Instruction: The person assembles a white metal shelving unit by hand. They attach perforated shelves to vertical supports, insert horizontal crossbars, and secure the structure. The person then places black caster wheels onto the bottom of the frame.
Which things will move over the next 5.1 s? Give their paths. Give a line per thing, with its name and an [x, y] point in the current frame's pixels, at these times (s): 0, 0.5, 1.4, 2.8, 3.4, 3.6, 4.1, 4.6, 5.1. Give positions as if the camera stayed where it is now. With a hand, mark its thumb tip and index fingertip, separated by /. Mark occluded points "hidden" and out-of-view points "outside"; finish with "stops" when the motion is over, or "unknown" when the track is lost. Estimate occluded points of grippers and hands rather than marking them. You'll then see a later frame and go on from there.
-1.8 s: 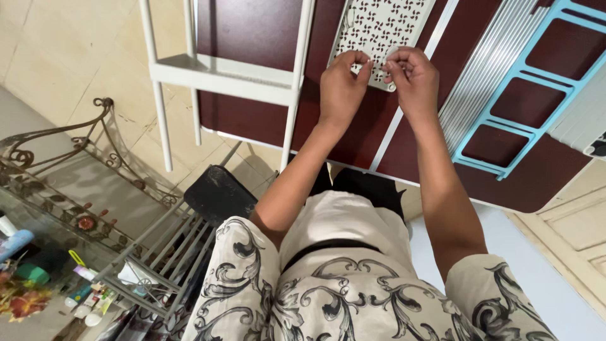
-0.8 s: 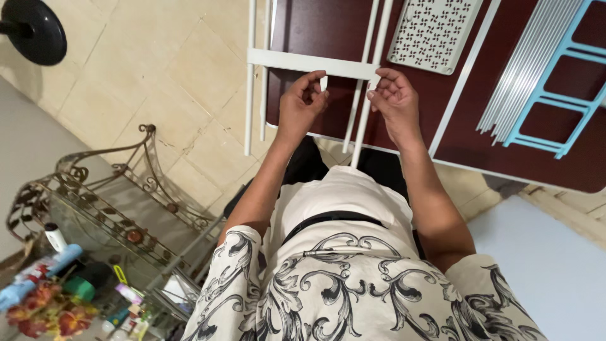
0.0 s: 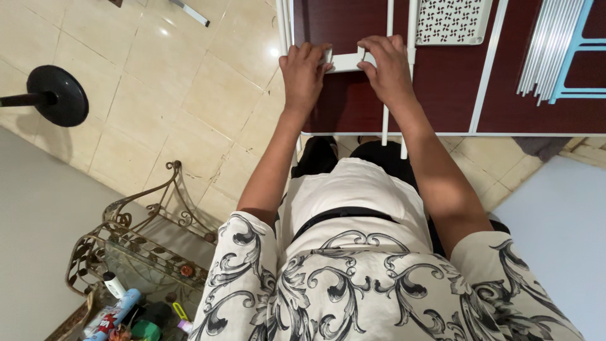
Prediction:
small white plastic hook: [328, 57] [324, 57] [325, 60] [326, 67] [327, 68] [328, 66] [329, 66] [329, 61] [351, 44]
small white plastic hook: [361, 54] [358, 53] [350, 57] [348, 64] [350, 64] [351, 64] [350, 63] [353, 59] [356, 56]
left hand: [330, 65]/[328, 47] [330, 68]/[325, 47] [331, 68]/[327, 49] [332, 78]/[328, 55] [335, 77]/[330, 60] [335, 77]/[331, 57] [333, 76]/[331, 58] [331, 72]/[332, 50] [359, 49]/[358, 24]
right hand: [358, 64]/[360, 43] [356, 62]/[357, 43] [349, 66]/[351, 45] [347, 75]/[347, 54] [345, 75]/[348, 58] [348, 74]/[351, 57] [348, 71]/[349, 54] [347, 70]/[349, 45] [387, 47]/[399, 19]

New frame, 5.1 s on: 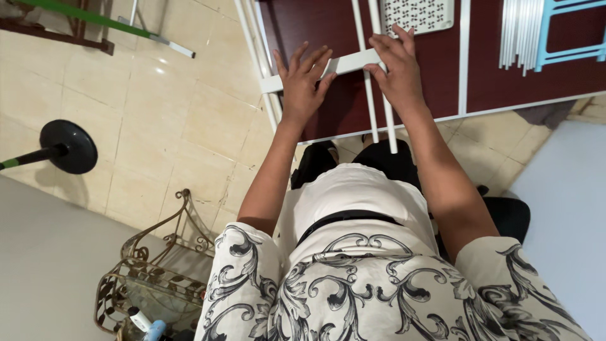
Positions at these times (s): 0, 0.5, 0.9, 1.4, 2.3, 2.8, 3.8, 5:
small white plastic hook: hidden hidden hidden hidden hidden hidden [456, 15] [422, 37]
left hand: [335, 73]/[330, 50] [375, 51]/[376, 30] [400, 42]/[406, 18] [408, 37]/[405, 28] [418, 29]/[413, 27] [411, 28]/[410, 12] [409, 29]/[415, 20] [412, 43]/[412, 17]
right hand: [362, 68]/[369, 40] [416, 42]/[424, 21] [433, 32]/[435, 15] [432, 23]/[431, 10] [437, 22]/[440, 16] [447, 19]/[451, 14] [447, 17]/[451, 10] [416, 51]/[421, 24]

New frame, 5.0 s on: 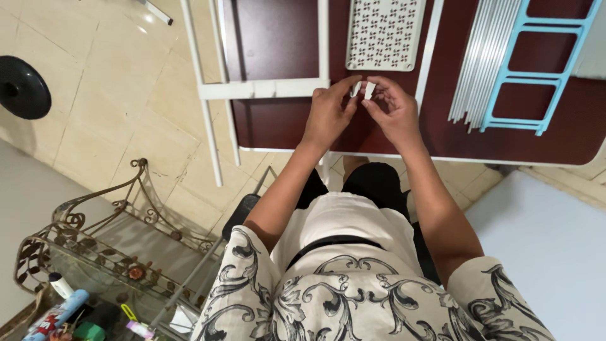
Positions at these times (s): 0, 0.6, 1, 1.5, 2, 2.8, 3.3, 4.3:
small white plastic hook: [356, 89] [321, 126] [307, 134] [301, 143] [284, 107] [282, 16] [289, 17] [289, 19]
small white plastic hook: [369, 91] [337, 124] [321, 133] [315, 140] [339, 101] [317, 11] [317, 16] [317, 18]
left hand: [358, 97]/[359, 75] [327, 139]/[325, 114] [312, 146]/[307, 120] [310, 153]/[301, 131] [291, 118]/[281, 96] [286, 27]/outside [295, 33]/[290, 8] [295, 32]/[291, 12]
right hand: [364, 102]/[369, 79] [335, 135]/[337, 113] [321, 144]/[319, 123] [320, 151]/[313, 133] [336, 113]/[341, 88] [318, 24]/outside [316, 27]/[318, 3] [315, 29]/[317, 10]

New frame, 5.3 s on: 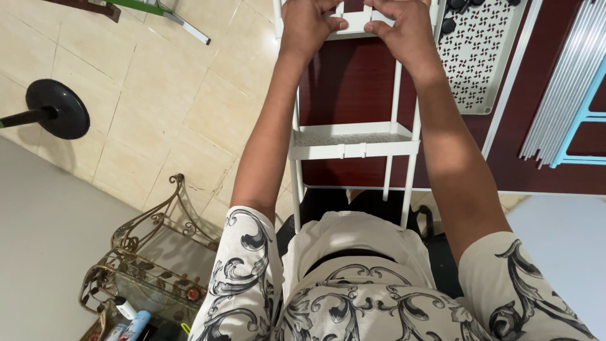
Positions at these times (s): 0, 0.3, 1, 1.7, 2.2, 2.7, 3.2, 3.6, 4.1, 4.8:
left hand: [345, 21]/[340, 7] [346, 22]/[339, 7] [349, 30]/[344, 6] [348, 30]/[322, 31] [342, 28]/[330, 27] [337, 65]/[328, 38] [323, 153]/[316, 123] [313, 143]/[309, 123] [301, 133]/[299, 116] [278, 138]/[274, 115]
right hand: [364, 25]/outside [364, 24]/[367, 0] [365, 26]/[368, 5] [369, 26]/[384, 22] [371, 24]/[377, 26] [371, 54]/[381, 34] [342, 146]/[344, 117] [323, 142]/[326, 122] [312, 131]/[314, 115] [353, 142]/[359, 126]

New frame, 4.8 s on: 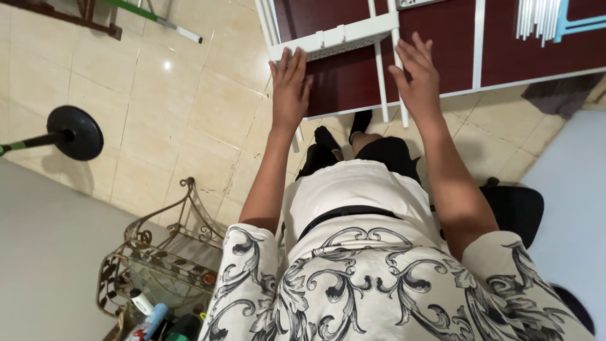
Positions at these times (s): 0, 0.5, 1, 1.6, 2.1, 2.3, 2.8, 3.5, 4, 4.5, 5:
left hand: [311, 78]/[305, 51] [358, 71]/[357, 57] [393, 46]/[396, 25] [396, 11]/outside outside outside outside outside outside outside outside
right hand: [389, 66]/[394, 47] [439, 57]/[447, 38] [456, 42]/[464, 21] outside outside outside outside outside outside outside outside

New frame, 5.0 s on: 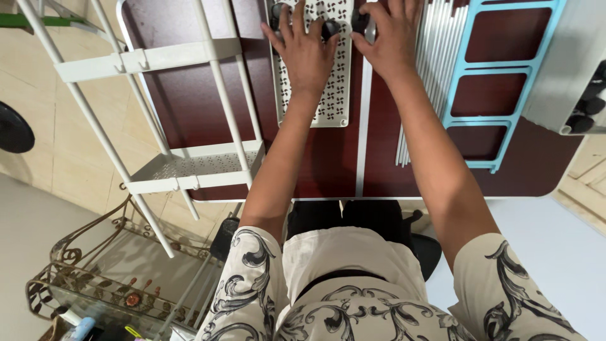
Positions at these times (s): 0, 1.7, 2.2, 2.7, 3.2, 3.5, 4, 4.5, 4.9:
black caster wheel: [329, 28] hidden [350, 45] [350, 45] [350, 45] [350, 45] [350, 45] hidden hidden
black caster wheel: [360, 21] [367, 48] [367, 48] [367, 48] [367, 48] [367, 48] [367, 48] hidden hidden
black caster wheel: [278, 15] [293, 27] [297, 36] [296, 45] [296, 49] [330, 73] [354, 88] [354, 90] [348, 90]
black caster wheel: hidden hidden hidden hidden [313, 20] [370, 49] [383, 77] stops
left hand: [337, 37]/[322, 25] [295, 45]/[284, 24] [299, 46]/[286, 27] [300, 50]/[285, 32] [301, 53]/[287, 39] [332, 78]/[322, 62] [355, 97]/[347, 82] [356, 104]/[346, 84] [315, 103]/[308, 84]
right hand: [356, 37]/[367, 19] [329, 25]/[328, 4] unknown

